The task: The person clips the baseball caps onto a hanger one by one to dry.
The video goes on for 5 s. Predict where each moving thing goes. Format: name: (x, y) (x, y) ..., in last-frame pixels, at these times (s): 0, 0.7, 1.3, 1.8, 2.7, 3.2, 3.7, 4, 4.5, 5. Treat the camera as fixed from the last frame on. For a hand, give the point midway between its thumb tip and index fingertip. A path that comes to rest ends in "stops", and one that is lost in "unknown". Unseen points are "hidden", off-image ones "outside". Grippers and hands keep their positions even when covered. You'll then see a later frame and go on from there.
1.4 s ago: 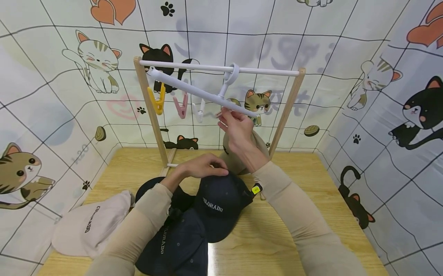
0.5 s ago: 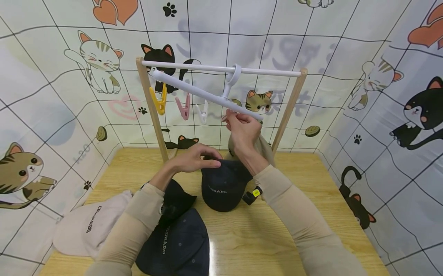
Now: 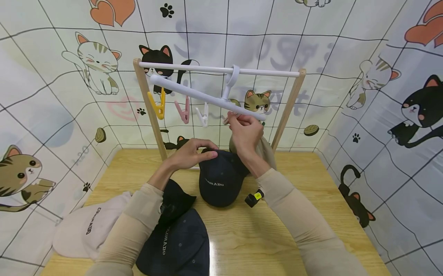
navy baseball cap with white lettering: (221, 178) (223, 164) (227, 160) stops
left hand: (220, 154) (220, 141) (226, 136) (228, 134) (228, 132) (227, 130) (228, 128) (229, 127) (228, 127) (227, 125)

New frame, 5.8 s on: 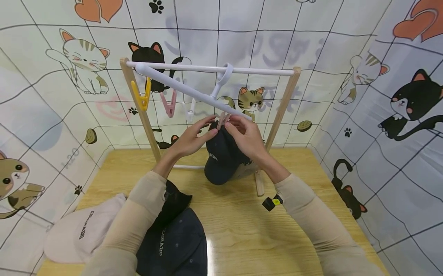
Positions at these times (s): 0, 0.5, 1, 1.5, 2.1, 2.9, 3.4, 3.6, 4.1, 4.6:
navy baseball cap with white lettering: (224, 154) (226, 163) stops
navy baseball cap with gray lettering: (176, 245) (176, 245) (176, 245) (176, 245) (174, 254) (174, 250) (177, 250) (182, 251) (197, 249) (212, 233)
left hand: (218, 123) (209, 134) (205, 161) (209, 198) (212, 228) (204, 232) (205, 232) (208, 231) (210, 223) (213, 208)
right hand: (230, 120) (230, 125) (234, 127) (223, 128) (201, 119) (190, 109) (189, 108) stops

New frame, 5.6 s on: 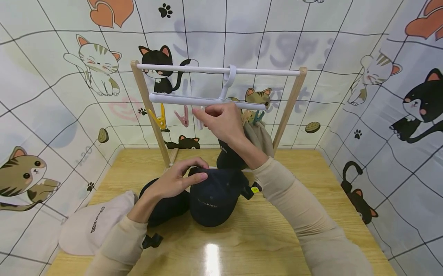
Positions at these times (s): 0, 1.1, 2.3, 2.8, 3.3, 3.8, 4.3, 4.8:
navy baseball cap with gray lettering: (215, 196) (215, 172) (218, 163) (216, 164) (216, 161) (210, 156) stops
left hand: (211, 174) (204, 147) (205, 134) (205, 131) (205, 130) (202, 127) (199, 123) (190, 129)

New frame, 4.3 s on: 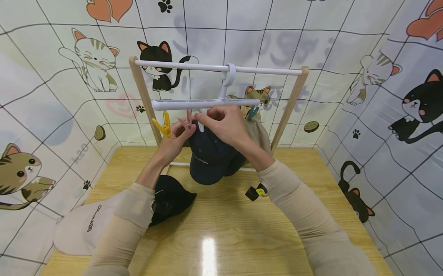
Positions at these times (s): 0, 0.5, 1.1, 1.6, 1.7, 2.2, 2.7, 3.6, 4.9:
black baseball cap: (171, 199) (171, 199) (171, 199) (171, 199) (171, 199) (171, 199) (170, 197) (168, 196) (169, 185)
left hand: (199, 122) (190, 127) (173, 147) (164, 170) (163, 177) (165, 196) (172, 209) (170, 208) (158, 172)
right hand: (202, 119) (201, 117) (205, 116) (210, 116) (211, 117) (198, 120) (182, 116) (176, 108) (174, 106)

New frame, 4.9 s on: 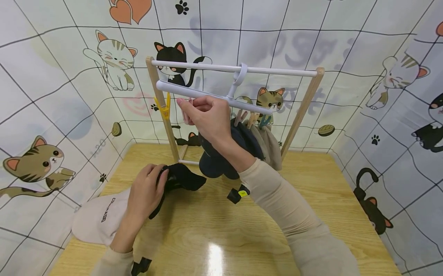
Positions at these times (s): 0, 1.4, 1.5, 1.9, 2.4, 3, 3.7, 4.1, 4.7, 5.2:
black baseball cap: (178, 182) (187, 153) (190, 153) (196, 155) stops
left hand: (169, 169) (171, 140) (175, 138) (184, 133) (188, 133) (188, 133) (189, 132) (190, 132) (191, 130) (190, 128)

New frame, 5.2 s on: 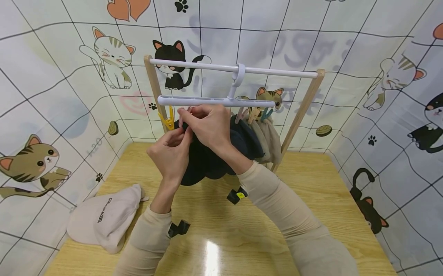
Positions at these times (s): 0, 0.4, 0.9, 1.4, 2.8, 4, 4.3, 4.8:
left hand: (190, 128) (190, 127) (191, 127) (188, 139) (139, 197) (135, 203) (136, 201) (128, 197)
right hand: (186, 113) (187, 112) (192, 109) (195, 112) (187, 119) (171, 111) (168, 110) (166, 109)

